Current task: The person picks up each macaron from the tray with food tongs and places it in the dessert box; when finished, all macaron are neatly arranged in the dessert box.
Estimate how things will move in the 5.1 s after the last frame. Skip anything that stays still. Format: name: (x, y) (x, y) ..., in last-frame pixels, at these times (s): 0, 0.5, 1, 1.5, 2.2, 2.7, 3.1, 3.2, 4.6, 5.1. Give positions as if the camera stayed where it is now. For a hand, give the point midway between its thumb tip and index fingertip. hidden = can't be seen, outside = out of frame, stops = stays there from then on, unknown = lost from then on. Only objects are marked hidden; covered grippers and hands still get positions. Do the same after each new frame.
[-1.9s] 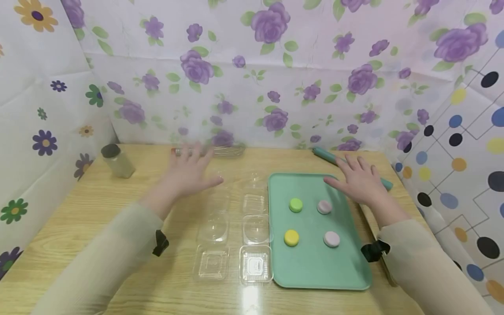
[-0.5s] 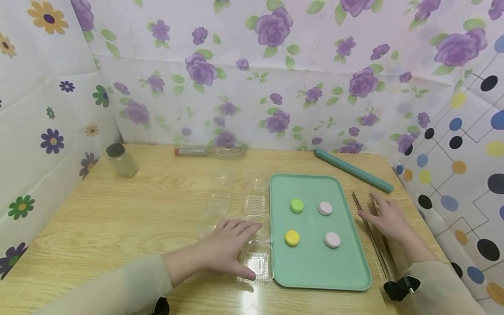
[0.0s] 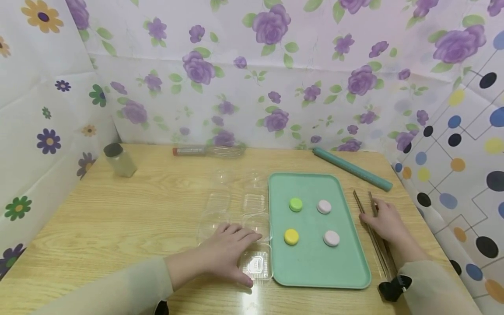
metal food tongs: (382, 235) (383, 232) (380, 225) (383, 234) (384, 240) (374, 237) (350, 234) (345, 234) (309, 247) (309, 246)
pale lilac macaron: (332, 238) (332, 238) (332, 238) (332, 238) (331, 238) (321, 233) (298, 234) (293, 235) (258, 260) (257, 262)
right hand: (361, 205) (362, 203) (348, 203) (341, 223) (341, 236) (332, 234) (310, 234) (306, 235) (271, 256) (271, 258)

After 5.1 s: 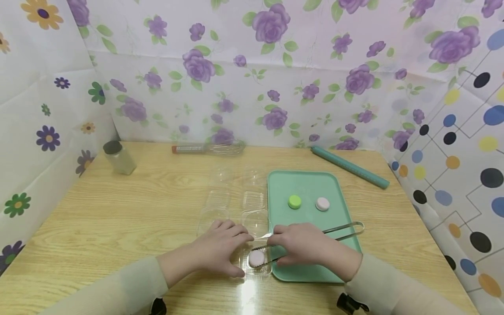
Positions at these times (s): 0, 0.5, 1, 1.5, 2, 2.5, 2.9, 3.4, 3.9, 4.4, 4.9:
metal food tongs: (308, 242) (317, 243) (337, 234) (345, 233) (343, 234) (341, 229) (329, 209) (307, 194) (300, 193) stops
yellow macaron: (290, 234) (290, 234) (290, 234) (290, 234) (290, 233) (289, 224) (278, 203) (263, 190) (256, 194) (255, 197) (254, 198)
left hand: (246, 254) (246, 253) (249, 226) (246, 201) (244, 189) stops
right hand: (271, 254) (276, 250) (295, 234) (303, 233) (301, 234) (299, 226) (289, 206) (271, 193) (265, 194) stops

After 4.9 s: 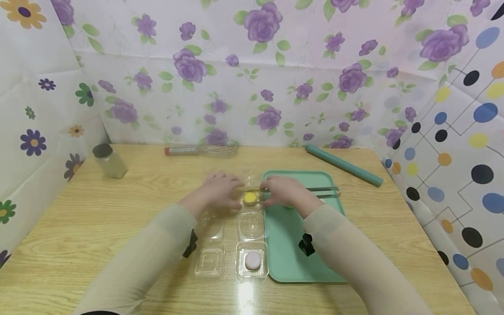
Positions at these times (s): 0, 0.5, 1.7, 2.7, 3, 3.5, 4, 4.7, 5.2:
metal food tongs: (292, 193) (302, 192) (356, 199) (366, 209) (361, 202) (323, 186) (285, 186) (260, 190) (255, 190)
pale pink macaron: (318, 203) (318, 203) (318, 203) (317, 203) (313, 196) (276, 183) (241, 184) (217, 193) (215, 196)
left hand: (241, 194) (241, 191) (206, 194) stops
right hand: (258, 197) (267, 192) (315, 196) (325, 205) (320, 199) (285, 186) (251, 186) (228, 194) (225, 196)

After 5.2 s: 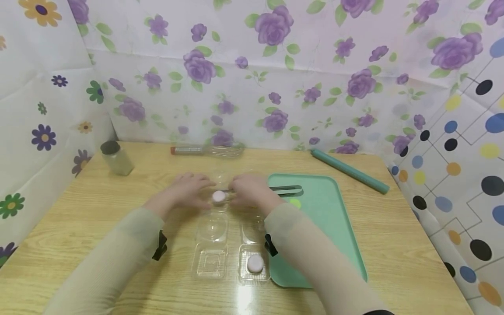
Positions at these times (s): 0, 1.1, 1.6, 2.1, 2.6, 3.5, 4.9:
metal food tongs: (259, 192) (267, 193) (303, 192) (332, 200) (338, 202) (341, 207) (328, 206)
green macaron: (295, 204) (295, 204) (295, 204) (295, 204) (295, 204) (295, 204) (277, 204)
left hand: (212, 194) (212, 193) (213, 193) (214, 193) (214, 215) (206, 256) (205, 259)
right hand: (229, 197) (235, 193) (267, 189) (294, 194) (300, 197) (303, 204) (289, 206)

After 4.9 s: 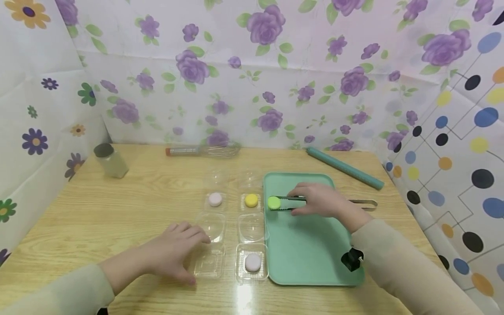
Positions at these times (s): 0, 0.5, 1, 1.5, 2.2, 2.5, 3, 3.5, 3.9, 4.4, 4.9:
metal food tongs: (324, 204) (302, 210) (278, 227) (258, 239) (256, 241) (255, 242) (255, 243) (262, 242) (279, 228) (312, 215) (343, 209)
green macaron: (273, 203) (252, 215) (228, 243) (209, 262) (207, 264) stops
left hand: (202, 259) (202, 259) (202, 259) (203, 259) (203, 260) (202, 260) (202, 260) (202, 260) (201, 260) (210, 249) (225, 231)
right hand: (285, 205) (266, 215) (244, 238) (226, 253) (224, 258) (224, 258) (224, 258) (228, 253) (243, 236) (276, 212) (309, 197)

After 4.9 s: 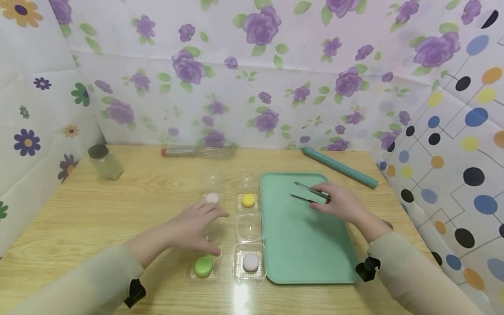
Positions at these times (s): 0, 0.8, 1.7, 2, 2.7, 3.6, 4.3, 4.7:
metal food tongs: (339, 207) (372, 215) (373, 227) stops
left hand: (222, 231) (234, 218) (234, 220) (234, 222) (234, 222) (237, 223) (237, 215) (239, 221)
right hand: (306, 197) (346, 195) (348, 202) (341, 195) (279, 214) (260, 225) (258, 214) (254, 217)

